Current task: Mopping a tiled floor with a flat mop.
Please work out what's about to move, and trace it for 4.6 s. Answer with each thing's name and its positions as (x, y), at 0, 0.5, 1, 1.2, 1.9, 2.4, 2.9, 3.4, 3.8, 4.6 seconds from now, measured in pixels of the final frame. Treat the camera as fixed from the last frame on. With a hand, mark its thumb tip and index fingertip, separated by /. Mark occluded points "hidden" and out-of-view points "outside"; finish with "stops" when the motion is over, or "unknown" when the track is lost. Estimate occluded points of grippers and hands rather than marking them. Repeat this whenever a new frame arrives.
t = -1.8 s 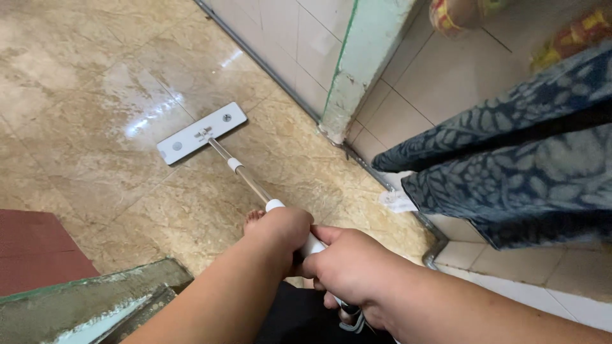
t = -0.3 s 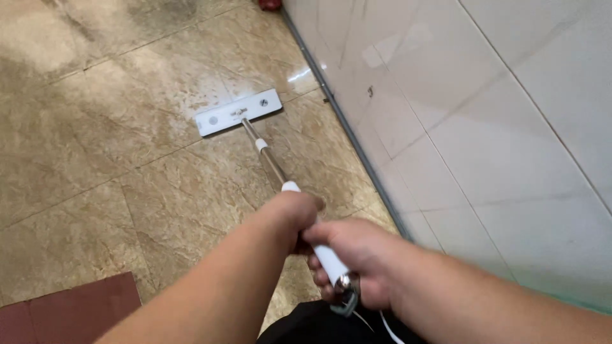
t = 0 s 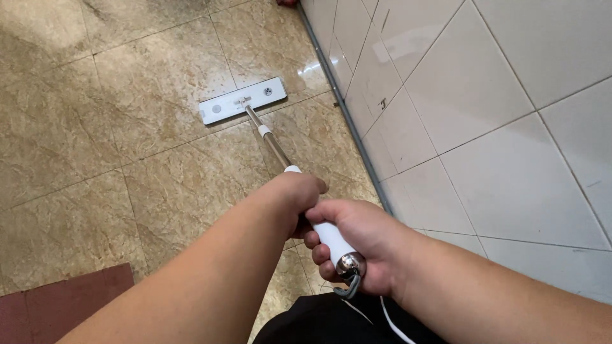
white flat mop with metal pole: (264, 131) (279, 141) (302, 199) (323, 225) (387, 299) (323, 233) (284, 189) (276, 98) (274, 87) (235, 208)
left hand: (325, 184)/(327, 203) (333, 196)/(332, 215) (353, 255)/(348, 275) (377, 279)/(370, 298) (436, 340)/outside (374, 287)/(375, 301) (336, 240)/(339, 264) (331, 154)/(334, 174) (326, 147)/(332, 162) (296, 263)/(306, 275)
right hand: (310, 213)/(305, 225) (320, 226)/(314, 242) (337, 310)/(331, 328) outside outside outside (313, 313)/(304, 303) (314, 183)/(302, 187) (314, 167)/(302, 169) (265, 327)/(255, 334)

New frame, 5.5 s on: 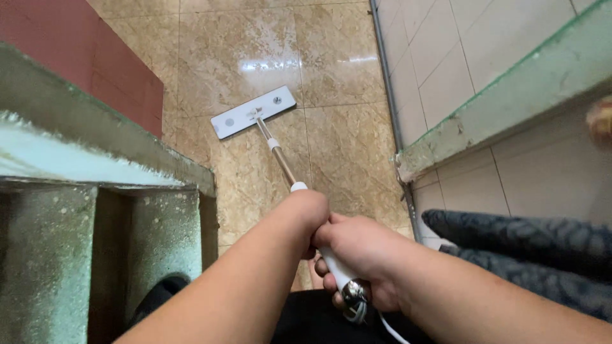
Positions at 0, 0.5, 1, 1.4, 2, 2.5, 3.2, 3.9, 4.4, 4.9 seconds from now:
white flat mop with metal pole: (274, 144) (242, 173) (231, 157) (231, 112) (218, 49) (214, 24) (233, 106) (232, 162) (281, 191) (336, 226)
left hand: (323, 214)/(333, 224) (296, 222)/(305, 244) (277, 217)/(285, 228) (272, 179)/(277, 187) (265, 126)/(267, 135) (265, 96)/(270, 108) (298, 175)/(309, 184) (295, 237)/(298, 247) (335, 263)/(341, 273) (371, 299)/(371, 310)
right hand: (316, 239)/(306, 241) (272, 283)/(264, 276) (246, 257)/(243, 256) (246, 189)/(241, 189) (237, 116)/(229, 118) (239, 77)/(235, 80) (282, 193)/(280, 185) (283, 271)/(273, 263) (325, 315)/(317, 300) outside

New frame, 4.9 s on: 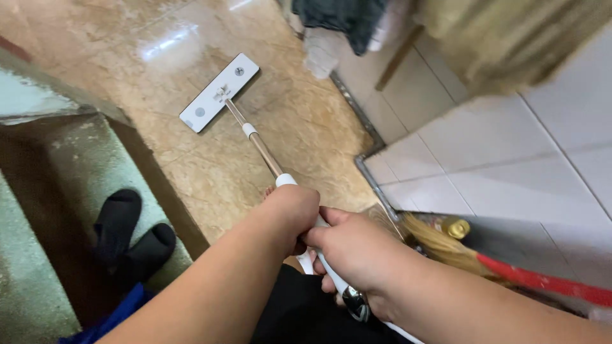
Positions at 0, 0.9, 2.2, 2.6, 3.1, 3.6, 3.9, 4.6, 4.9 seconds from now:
white flat mop with metal pole: (249, 130) (267, 29) (258, 37) (267, 56) (255, 142) (159, 220) (155, 251) (172, 174) (141, 149)
left hand: (308, 204)/(313, 217) (311, 115)/(311, 130) (295, 101)/(302, 113) (301, 123)/(308, 132) (251, 160)/(258, 168) (215, 297)/(231, 315) (210, 312)/(224, 336) (229, 226)/(244, 253) (233, 225)/(251, 246)
right hand: (302, 234)/(297, 236) (297, 111)/(291, 117) (302, 110)/(289, 110) (305, 130)/(292, 132) (271, 254)/(256, 276) outside outside (158, 322)/(162, 278) (146, 263)/(148, 256)

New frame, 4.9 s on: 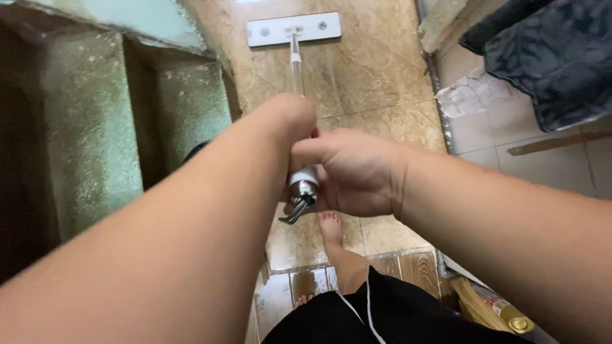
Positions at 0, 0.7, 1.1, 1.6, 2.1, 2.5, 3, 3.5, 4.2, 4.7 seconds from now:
white flat mop with metal pole: (295, 59) (301, 120) (273, 168) (275, 161) (277, 101) (245, 39) (267, 98) (338, 200) (452, 298) (412, 152)
left hand: (324, 166)/(337, 189) (316, 198)/(332, 221) (294, 249)/(311, 269) (293, 250)/(315, 270) (279, 177)/(288, 190) (244, 83)/(252, 93) (291, 169)/(292, 181) outside outside (430, 220)/(422, 226)
right hand: (285, 163)/(273, 159) (309, 196)/(291, 212) (282, 216)/(273, 255) (290, 224)/(271, 271) (294, 191)/(250, 226) (308, 170)/(272, 199) (322, 201)/(298, 219) (415, 246)/(363, 247) outside (472, 269)/(429, 283)

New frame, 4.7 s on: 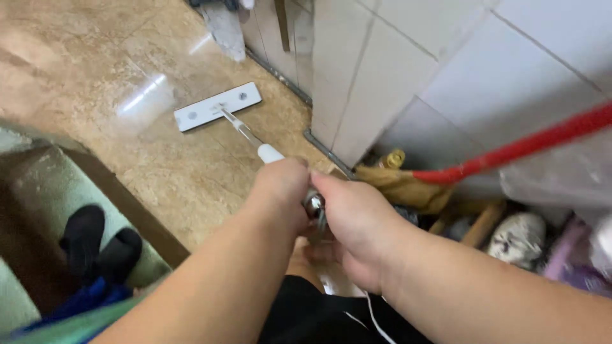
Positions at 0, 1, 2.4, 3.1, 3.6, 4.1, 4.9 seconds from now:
white flat mop with metal pole: (239, 125) (235, 116) (229, 105) (245, 164) (226, 213) (214, 213) (178, 197)
left hand: (306, 161)/(310, 170) (270, 170)/(266, 179) (251, 135)/(249, 146) (306, 222)/(313, 225) (307, 263)/(321, 270) (296, 260)/(313, 267) (228, 235)/(250, 245)
right hand: (315, 168)/(298, 197) (305, 171)/(301, 199) (321, 207)/(311, 232) (309, 221)/(291, 252) (294, 267)/(280, 294) (278, 272)/(267, 296) (233, 256)/(233, 275)

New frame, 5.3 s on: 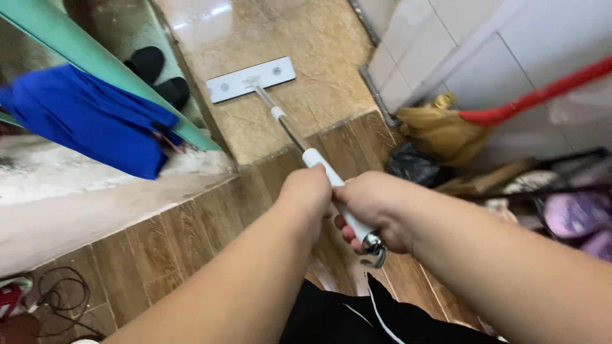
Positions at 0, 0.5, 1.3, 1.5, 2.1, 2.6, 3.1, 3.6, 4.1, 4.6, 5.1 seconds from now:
white flat mop with metal pole: (278, 113) (286, 148) (307, 156) (287, 146) (259, 46) (302, 118) (337, 177) (326, 146) (351, 67) (351, 60) (319, 79)
left hand: (320, 165)/(335, 183) (343, 197)/(349, 204) (347, 216)/(355, 218) (329, 208)/(339, 210) (307, 109)/(319, 114) (337, 173)/(346, 179) (380, 218)/(388, 227) (361, 199)/(369, 208) (394, 127)/(409, 135) (394, 131)/(390, 117) (339, 156)/(349, 124)
right hand: (330, 186)/(331, 207) (355, 244)/(354, 259) (367, 261)/(353, 267) (344, 246)/(331, 249) (313, 108)/(309, 123) (363, 196)/(350, 194) (399, 287)/(386, 272) (379, 241)/(366, 234) (412, 126)/(403, 143) (399, 119)/(387, 130) (365, 153)/(355, 152)

